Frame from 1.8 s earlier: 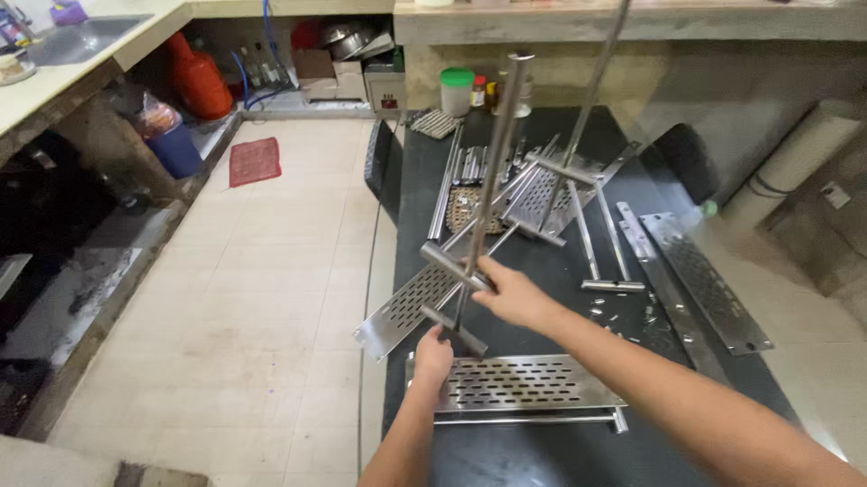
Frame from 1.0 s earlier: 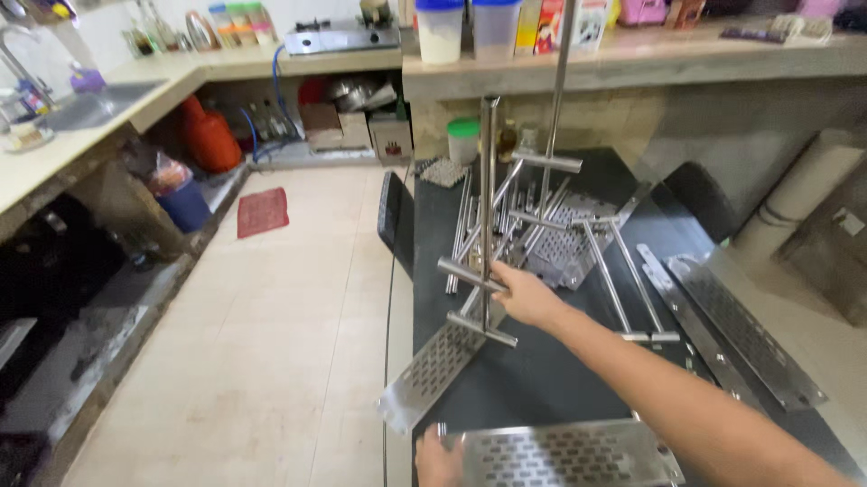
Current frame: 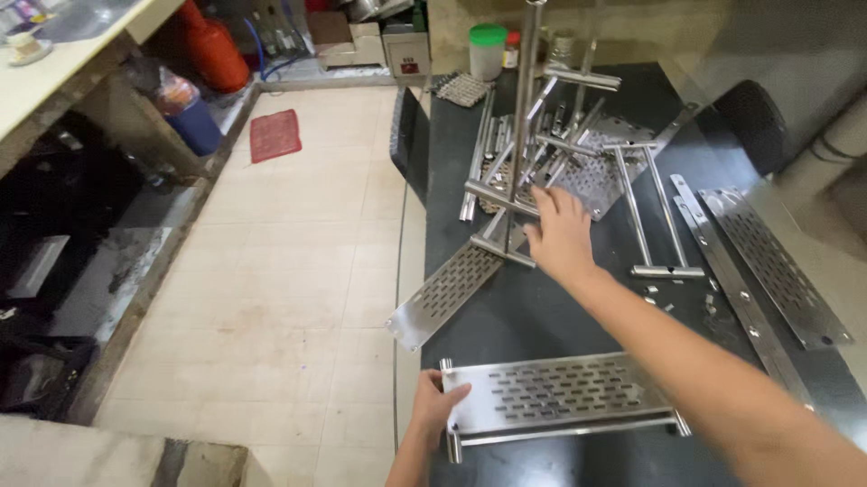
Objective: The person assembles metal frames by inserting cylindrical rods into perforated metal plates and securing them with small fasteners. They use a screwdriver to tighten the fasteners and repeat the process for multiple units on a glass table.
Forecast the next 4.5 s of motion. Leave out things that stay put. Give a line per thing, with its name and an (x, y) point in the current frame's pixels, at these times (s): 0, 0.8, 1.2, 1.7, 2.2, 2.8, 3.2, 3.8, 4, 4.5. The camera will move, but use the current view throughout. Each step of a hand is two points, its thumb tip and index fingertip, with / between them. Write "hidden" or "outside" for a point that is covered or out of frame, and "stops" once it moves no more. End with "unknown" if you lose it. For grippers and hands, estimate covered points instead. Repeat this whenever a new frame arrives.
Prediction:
tall steel frame with upright rods and crossbars: (526, 152) (454, 161) (454, 161) (454, 161) (454, 161) (454, 161) (550, 161) (556, 164) (557, 160) (534, 166)
perforated steel shelf with attached rod frame: (558, 396) (506, 427) (459, 430) (464, 397) (467, 368) (452, 337) stops
perforated steel plate: (447, 291) (451, 287) (462, 295) (514, 307) (526, 319) (518, 315) (534, 343) (595, 365) (610, 372) (610, 372)
left hand: (468, 389)/(446, 378) (415, 423)/(417, 406) (369, 393)/(376, 387) (413, 310)/(411, 302) (437, 318)/(421, 300) (495, 304)/(471, 273) (537, 236)/(526, 230) (526, 242)/(515, 240) (527, 248)/(507, 237) (552, 316)/(524, 302)
right hand: (526, 232)/(534, 190) (417, 344)/(378, 316) (450, 357)/(419, 346) (516, 388)/(510, 379) (503, 377)/(504, 370) (514, 365)/(543, 335) (535, 394)/(562, 354) (633, 395)/(655, 379) (682, 285)/(688, 291) (666, 252)/(671, 256)

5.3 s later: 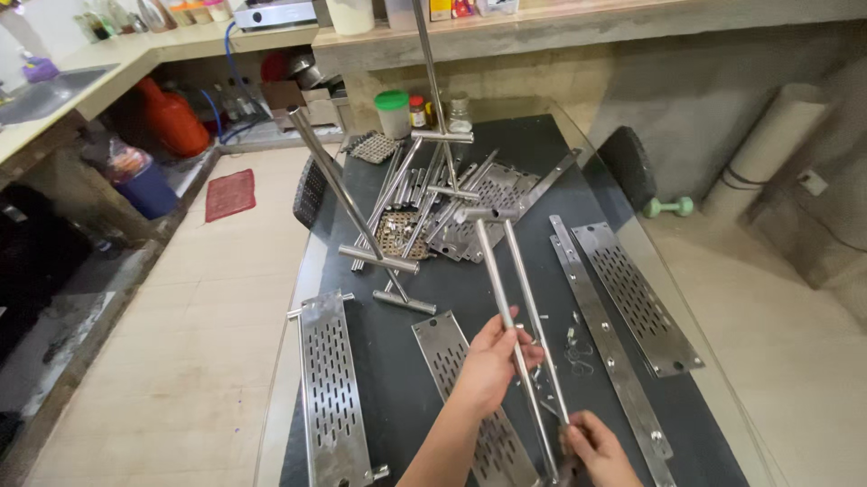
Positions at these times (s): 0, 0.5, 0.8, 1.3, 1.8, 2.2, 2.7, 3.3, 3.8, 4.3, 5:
perforated steel plate: (467, 392) (467, 392) (467, 392) (467, 392) (482, 415) (529, 445) (560, 432) (505, 447) (479, 448) (472, 452) (472, 438)
rectangular steel frame of two rods with end bars: (522, 338) (450, 382) (415, 401) (390, 433) (407, 468) (453, 481) (458, 454) (440, 461) (425, 470) (420, 471) (442, 455)
left hand: (511, 329)/(519, 312) (467, 414)/(478, 389) (430, 426)/(443, 405) (412, 452)/(419, 425) (441, 446)/(424, 420) (480, 458)/(463, 438) (479, 430)/(457, 413) outside/(415, 484) outside outside/(421, 483) (441, 478)/(437, 478)
right hand: (569, 428)/(565, 426) (650, 386)/(601, 385) (582, 409)/(559, 410) (546, 411)/(541, 392) outside/(524, 429) (576, 464)/(576, 448) (615, 476)/(613, 460) (540, 486)/(536, 476) (513, 480)/(515, 465) (504, 481)/(507, 468) (502, 480)/(503, 469)

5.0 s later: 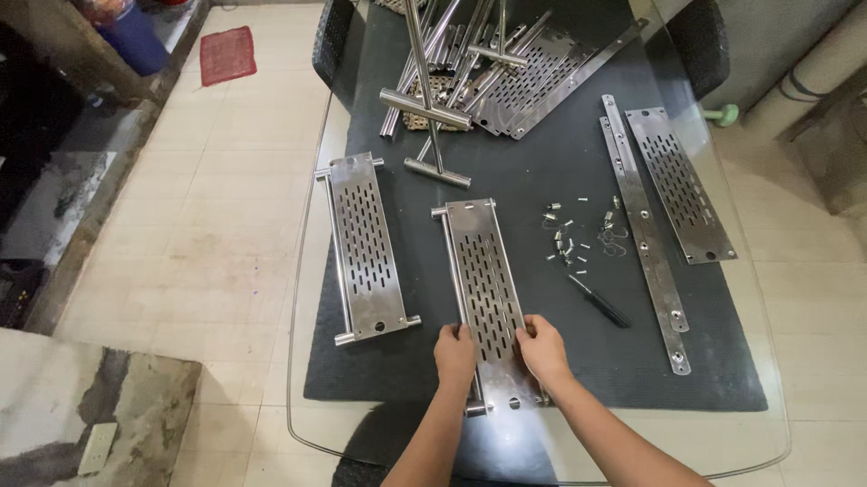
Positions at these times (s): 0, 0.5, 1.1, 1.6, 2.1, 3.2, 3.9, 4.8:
rectangular steel frame of two rods with end bars: (469, 306) (490, 307) stops
small metal screw: hidden hidden hidden (564, 254) (552, 298) (568, 349) (545, 383) (545, 380)
left hand: (464, 325)/(458, 327) (470, 323)/(461, 326) (473, 327)/(456, 313) (486, 319)/(464, 302) (547, 295)/(547, 290) (546, 370)/(532, 343) (518, 415)/(527, 424) (517, 396)/(530, 389)
right hand: (520, 329)/(521, 322) (517, 331)/(512, 319) (591, 267)/(589, 260) (566, 255)/(570, 248) (562, 303)/(555, 290) (573, 356)/(567, 346) (552, 386)/(549, 379) (549, 385)/(545, 378)

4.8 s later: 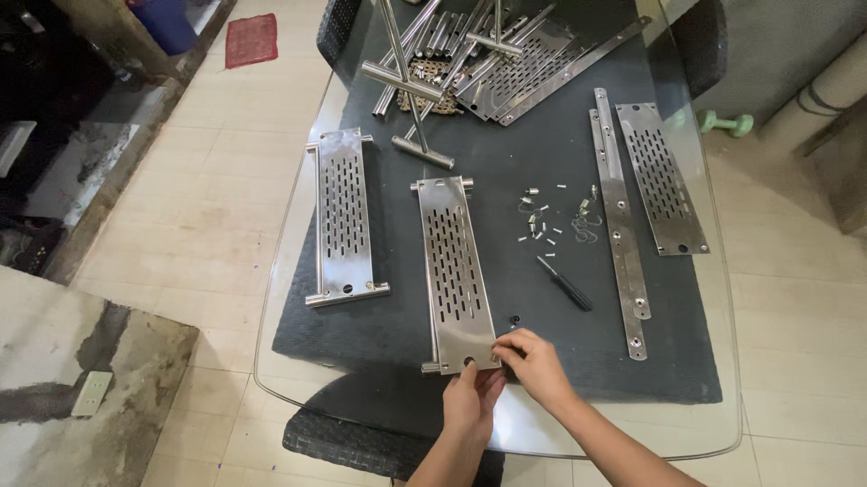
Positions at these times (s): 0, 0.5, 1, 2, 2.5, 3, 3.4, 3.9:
perforated steel plate: (455, 271) (446, 258) (433, 241) (392, 232) (375, 232) (358, 186) (374, 186) (375, 221)
rectangular steel frame of two rods with end bars: (439, 275) (439, 275) (439, 275) (452, 271) (445, 271) (477, 251) (448, 298) (466, 285)
small metal screw: (494, 348) (473, 330) (471, 295) hidden hidden hidden hidden hidden
left hand: (470, 363)/(484, 359) (450, 340)/(465, 338) (425, 307)/(435, 311) (377, 310)/(390, 308) (351, 312)/(367, 312) (331, 270)/(348, 260) (345, 260)/(363, 255) (359, 300)/(375, 305)
right hand: (497, 351)/(495, 346) (475, 332)/(474, 324) (474, 295)/(471, 295) (481, 304)/(493, 313) (416, 331)/(439, 331) (502, 261)/(515, 270) (478, 264)/(497, 278) (476, 224)/(492, 245)

